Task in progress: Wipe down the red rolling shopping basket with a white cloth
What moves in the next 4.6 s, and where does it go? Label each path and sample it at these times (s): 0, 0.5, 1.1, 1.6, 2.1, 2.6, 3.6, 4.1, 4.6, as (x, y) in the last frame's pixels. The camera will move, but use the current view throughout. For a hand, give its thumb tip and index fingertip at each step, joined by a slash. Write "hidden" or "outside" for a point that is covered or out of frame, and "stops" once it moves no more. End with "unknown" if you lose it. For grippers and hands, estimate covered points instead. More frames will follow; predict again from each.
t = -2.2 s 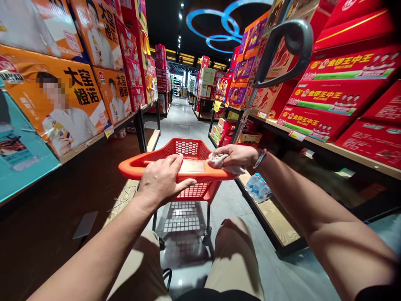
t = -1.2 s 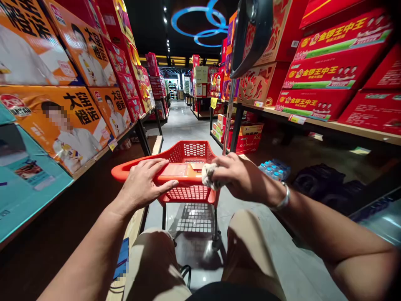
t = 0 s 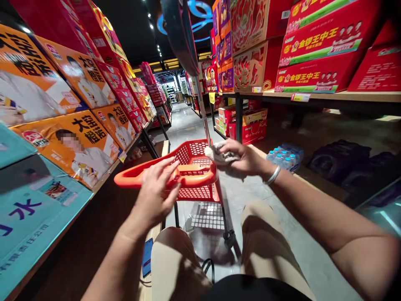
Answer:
red rolling shopping basket: (190, 173) (191, 170) (197, 171) (204, 171) (208, 173) (206, 174) (202, 173) (200, 172) (201, 191)
white cloth: (217, 155) (214, 161) (202, 161) (217, 163) (183, 167) (180, 175) (200, 168) (183, 177) (174, 151)
left hand: (180, 183)/(182, 164) (203, 185)/(195, 180) (178, 177)/(173, 182) (159, 174)/(163, 169) (165, 174)/(165, 177) (167, 173)/(163, 180) unknown
right hand: (221, 167)/(217, 157) (214, 168)/(213, 165) (203, 167)/(193, 152) (220, 164)/(215, 150) (183, 170)/(182, 166) (181, 180)/(175, 177) (205, 172)/(195, 169) (180, 177)/(177, 172) (178, 156)/(172, 150)

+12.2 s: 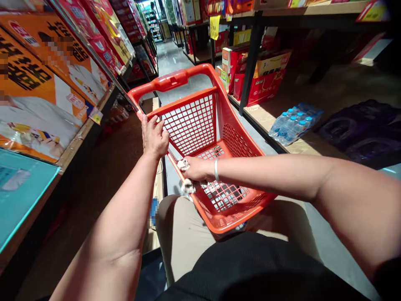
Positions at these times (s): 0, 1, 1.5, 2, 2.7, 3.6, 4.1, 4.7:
red rolling shopping basket: (207, 155) (199, 131) (192, 135) (194, 139) (194, 139) (198, 140) (200, 132) (201, 128)
white cloth: (186, 176) (228, 129) (230, 120) (215, 173) (185, 191) (165, 157) (161, 154) (165, 145)
left hand: (167, 130)/(165, 121) (181, 142)/(171, 124) (153, 154)/(136, 134) unknown
right hand: (184, 181)/(180, 173) (229, 133)/(227, 132) (233, 126)/(229, 121) (215, 164)/(205, 156) (194, 211)/(178, 193) (176, 166)/(161, 159) (171, 163)/(154, 148) (170, 151)/(157, 140)

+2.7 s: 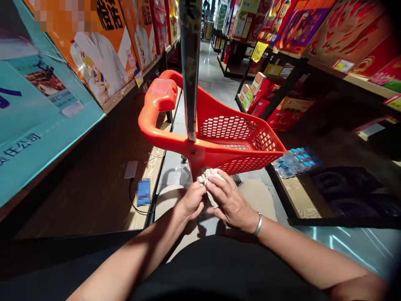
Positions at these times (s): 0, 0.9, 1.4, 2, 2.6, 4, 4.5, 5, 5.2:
red rolling shopping basket: (216, 140) (221, 142) (224, 134) (225, 132) (218, 140) (217, 138) (219, 138) (215, 137) (214, 139)
white cloth: (211, 182) (210, 145) (209, 140) (207, 134) (244, 141) (207, 163) (226, 147) (238, 141) (242, 138)
left hand: (216, 189)/(218, 181) (184, 147)/(181, 128) (193, 139)/(176, 130) (196, 133)/(177, 124) (194, 134)/(184, 127) (195, 137)/(184, 125) (194, 137)/(182, 126) (192, 135)/(183, 124) (191, 136)/(181, 127)
right hand: (210, 204)/(207, 181) (214, 157)/(207, 145) (212, 152)/(206, 132) (209, 140)/(202, 126) (242, 147)/(240, 134) (204, 172)/(199, 172) (223, 153)/(217, 151) unknown

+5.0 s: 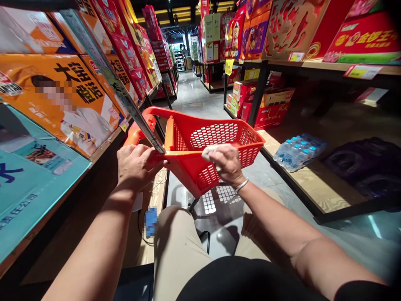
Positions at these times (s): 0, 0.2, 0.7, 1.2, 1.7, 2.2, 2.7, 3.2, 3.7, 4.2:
red rolling shopping basket: (202, 152) (202, 154) (201, 152) (199, 152) (197, 154) (198, 154) (192, 154) (189, 152) stops
white cloth: (214, 152) (218, 148) (236, 142) (213, 180) (219, 173) (245, 144) (220, 158) (232, 152) (240, 146) (208, 153)
left hand: (165, 160)/(157, 153) (164, 161)/(155, 156) (188, 166)/(186, 144) (196, 165)/(195, 151) (189, 166)/(187, 155) (191, 165)/(186, 154) (186, 162)/(181, 153) (183, 160)/(178, 152) stops

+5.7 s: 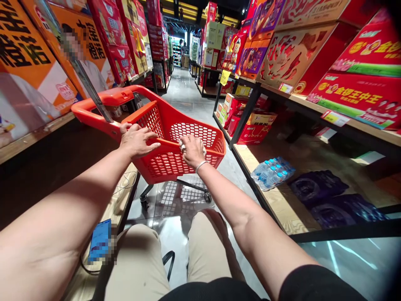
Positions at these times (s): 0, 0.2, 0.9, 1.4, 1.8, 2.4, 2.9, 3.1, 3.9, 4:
white cloth: (182, 145) (194, 145) (212, 151) (214, 154) (210, 149) (218, 156) (205, 159) (203, 163) (211, 157) (215, 148)
left hand: (160, 144)/(155, 139) (159, 141)/(154, 137) (194, 154)/(192, 146) (194, 155)/(191, 148) (191, 158)/(194, 149) (188, 156)/(194, 150) (187, 160)/(195, 148) (191, 162)/(201, 153) (193, 166)/(197, 160) (191, 167)/(196, 162)
right hand: (187, 151)/(182, 141) (199, 150)/(191, 143) (213, 158)/(211, 150) (216, 163)/(215, 155) (210, 154)/(207, 148) (222, 160)/(217, 158) (208, 163)/(204, 160) (206, 171)/(200, 169) (211, 160)/(209, 155) (214, 151)/(214, 149)

